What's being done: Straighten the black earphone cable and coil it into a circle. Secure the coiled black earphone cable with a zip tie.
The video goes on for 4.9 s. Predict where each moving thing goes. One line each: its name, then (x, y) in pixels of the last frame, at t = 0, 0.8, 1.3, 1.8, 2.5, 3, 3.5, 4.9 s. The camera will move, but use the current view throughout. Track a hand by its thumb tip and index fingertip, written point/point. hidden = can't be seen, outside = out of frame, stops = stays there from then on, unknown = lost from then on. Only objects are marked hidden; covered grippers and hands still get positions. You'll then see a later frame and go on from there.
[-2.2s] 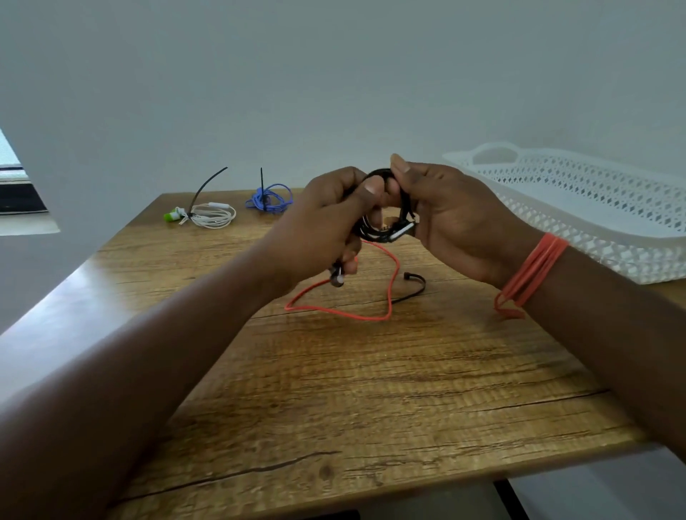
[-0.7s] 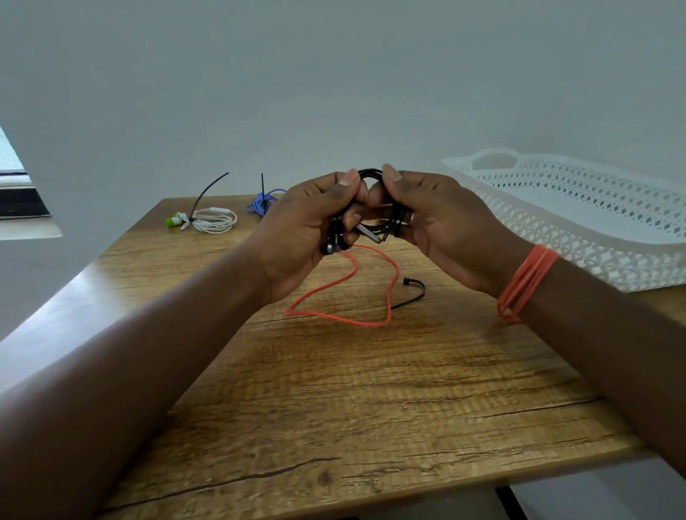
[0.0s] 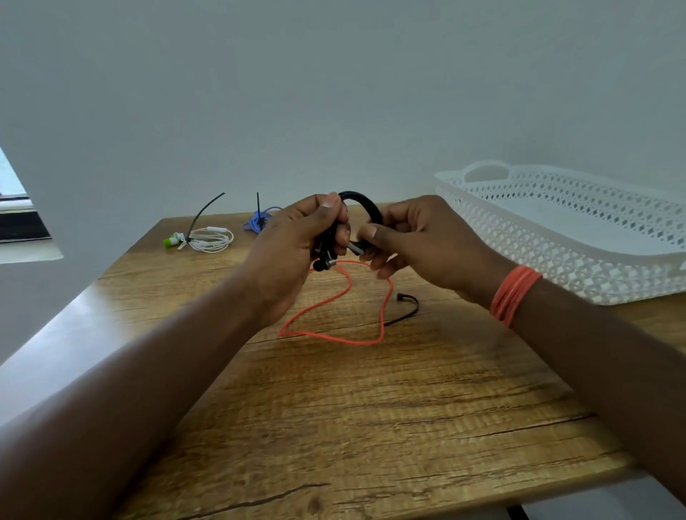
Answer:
black earphone cable: (348, 228) (345, 219) (344, 214) (348, 219) (319, 235) (330, 251) (343, 232) (349, 257)
black zip tie: (412, 309) (412, 309) (412, 309) (412, 309) (411, 313) (395, 258) (350, 239) (352, 242)
left hand: (335, 196)/(347, 223) (336, 181)/(358, 202) (326, 170)/(352, 192) (324, 182)/(353, 205) (307, 205)/(297, 225) (314, 225)/(312, 236) (339, 204)/(335, 237) (338, 184)/(354, 271)
right hand: (366, 231)/(358, 237) (352, 236)/(339, 236) (354, 234)/(356, 224) (348, 238)/(355, 235) (405, 296)/(433, 294) (396, 270)/(403, 273) (366, 247)/(349, 237) (359, 253)/(354, 253)

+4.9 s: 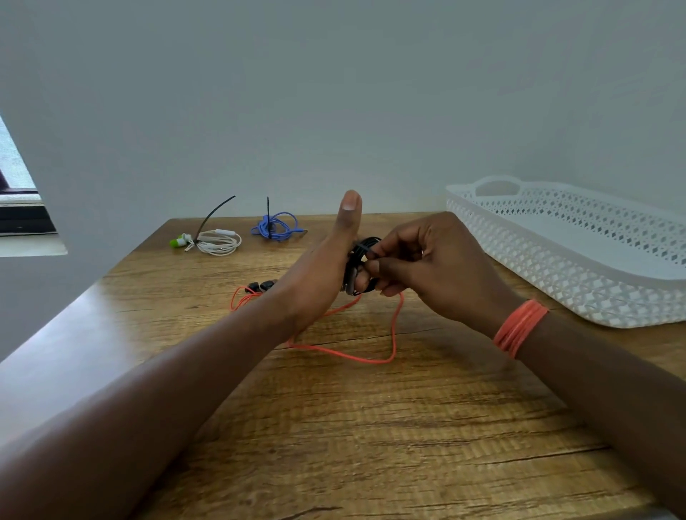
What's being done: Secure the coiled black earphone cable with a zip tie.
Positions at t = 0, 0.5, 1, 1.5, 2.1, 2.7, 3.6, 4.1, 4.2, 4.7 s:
black zip tie: (367, 251) (367, 246) (372, 231) (381, 227) (367, 229) (381, 219) (389, 225) (374, 237) (374, 240) (374, 227)
left hand: (356, 192)/(366, 281) (351, 250)/(375, 271) (358, 268)/(388, 257) (358, 265)/(377, 258) (358, 248)/(366, 253) (357, 240)/(360, 250) (357, 249)/(360, 263) (356, 244)/(370, 249) (355, 246)/(370, 250) (354, 219)/(364, 230)
right hand: (372, 262)/(366, 263) (375, 270)/(374, 270) (377, 266)/(372, 260) (376, 256)/(374, 243) (372, 253)/(365, 240) (372, 241)/(375, 238) (371, 253)/(385, 255) (361, 262)/(378, 265) (359, 263)/(377, 265) (360, 233)/(371, 245)

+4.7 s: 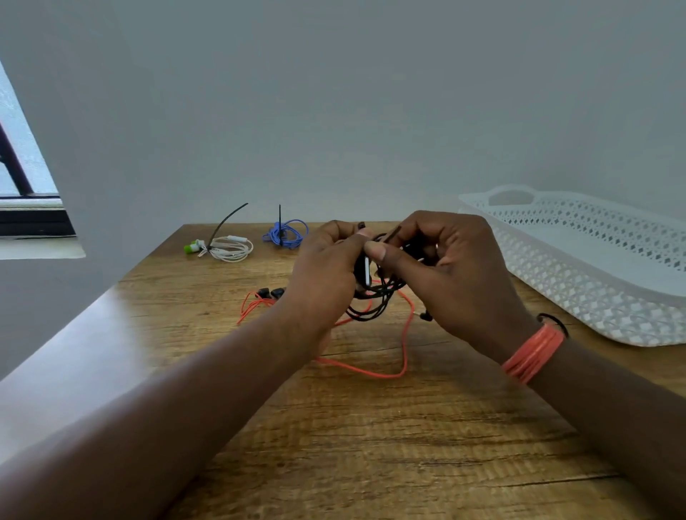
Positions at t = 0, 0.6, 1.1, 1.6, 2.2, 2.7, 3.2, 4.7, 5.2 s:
black earphone cable: (373, 284) (372, 300) (367, 286) (375, 289) (376, 288) (373, 285) (367, 289) (364, 270) (367, 276)
black zip tie: (386, 239) (374, 251) (380, 234) (382, 237) (388, 237) (387, 243) (391, 251) (380, 230) (387, 240)
left hand: (366, 230)/(376, 240) (366, 244)/(371, 255) (365, 231)/(375, 240) (377, 239)/(382, 234) (379, 234)/(387, 232) (377, 233)/(385, 234) (382, 240)/(393, 256) (372, 222)/(377, 232) (381, 228)/(390, 246)
right hand: (371, 245)/(383, 256) (366, 263)/(379, 260) (380, 236)/(365, 246) (385, 241)/(373, 256) (388, 239)/(382, 253) (385, 246)/(385, 256) (391, 251)/(380, 259) (392, 243)/(388, 247) (393, 234)/(373, 228)

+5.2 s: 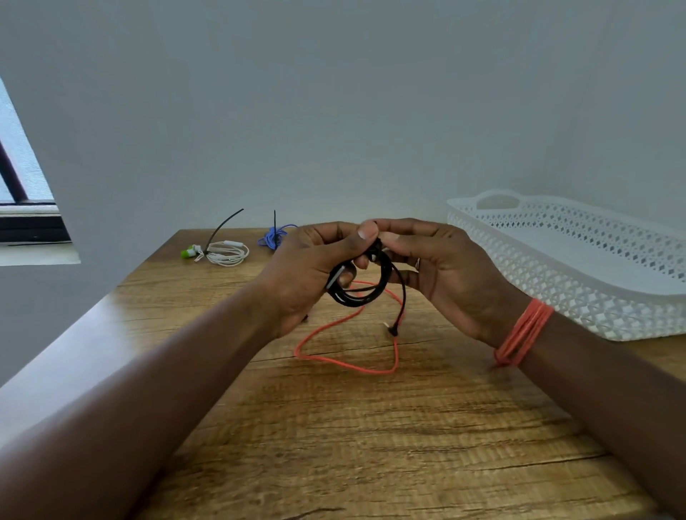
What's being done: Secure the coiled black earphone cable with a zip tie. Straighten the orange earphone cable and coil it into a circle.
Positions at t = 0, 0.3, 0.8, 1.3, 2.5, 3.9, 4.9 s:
black earphone cable: (359, 278) (361, 289) (364, 309) (385, 277) (371, 186) (345, 248) (345, 248)
black zip tie: (377, 243) (381, 253) (384, 263) (408, 227) (362, 169) hidden (323, 241)
orange earphone cable: (349, 332) (349, 332) (349, 332) (349, 332) (349, 332) (298, 295) (303, 282)
left hand: (372, 232)/(381, 249) (379, 244)/(385, 264) (402, 268)/(371, 283) (417, 240)/(400, 250) (356, 175)/(365, 182) (334, 260)/(340, 238) (283, 202)/(278, 209)
right hand: (383, 238)/(365, 232) (385, 236)/(379, 245) (385, 234)/(383, 252) (414, 203)/(409, 215) (397, 272)/(387, 270) (349, 235)/(353, 234) (356, 229)/(354, 242)

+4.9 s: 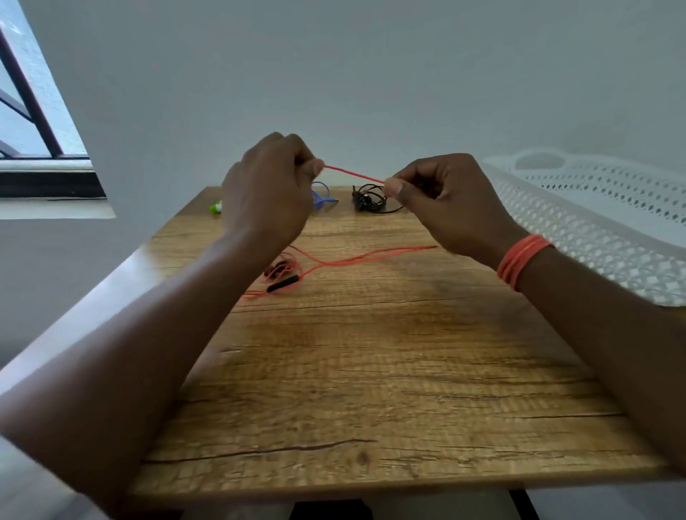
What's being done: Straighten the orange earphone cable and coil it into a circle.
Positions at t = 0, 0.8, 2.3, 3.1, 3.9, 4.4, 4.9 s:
orange earphone cable: (338, 231) (348, 261) (343, 271) (372, 246) (390, 247) (386, 227) (425, 187)
left hand: (315, 151)/(308, 160) (380, 190)/(367, 183) (367, 185)/(375, 199) (391, 188)/(382, 193) (413, 178)/(408, 185) (373, 156)/(362, 171) (431, 229)/(436, 239)
right hand: (389, 181)/(387, 195) (386, 175)/(378, 196) (396, 159)/(376, 181) (386, 197)/(374, 222) (379, 209)/(363, 220) (381, 183)/(362, 203) (418, 142)/(399, 152)

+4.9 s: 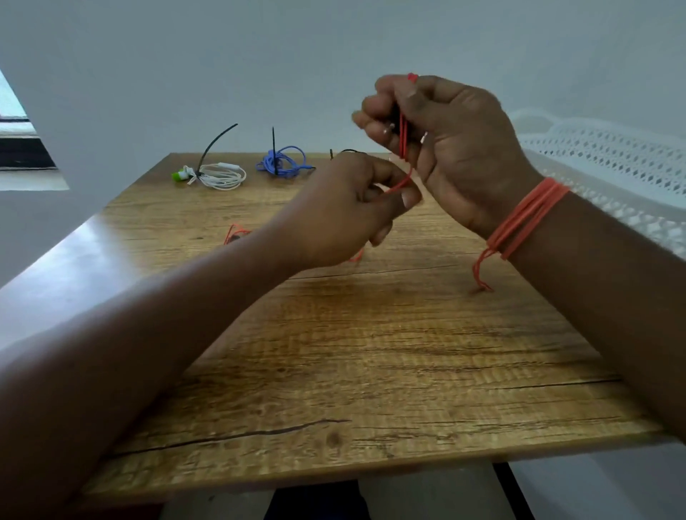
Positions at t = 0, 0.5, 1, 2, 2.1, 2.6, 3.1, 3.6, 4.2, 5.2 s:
orange earphone cable: (404, 139) (368, 171) (419, 128) (411, 119) (421, 118) (391, 160) (402, 106) (449, 118) (386, 175) (385, 164)
left hand: (412, 191)/(417, 203) (350, 120)/(331, 139) (415, 211)/(412, 216) (411, 214)/(410, 222) (413, 225)/(422, 229) (376, 144)/(377, 166) (365, 146)/(351, 188) (399, 196)/(403, 227) (358, 130)/(361, 166) (370, 149)/(355, 175)
right hand: (397, 89)/(376, 102) (360, 150)/(348, 191) (404, 96)/(392, 109) (408, 65)/(376, 63) (417, 71)/(395, 71) (376, 139)/(381, 172) (410, 60)/(368, 70) (437, 72)/(418, 90) (376, 117)/(377, 176) (377, 104)/(386, 161)

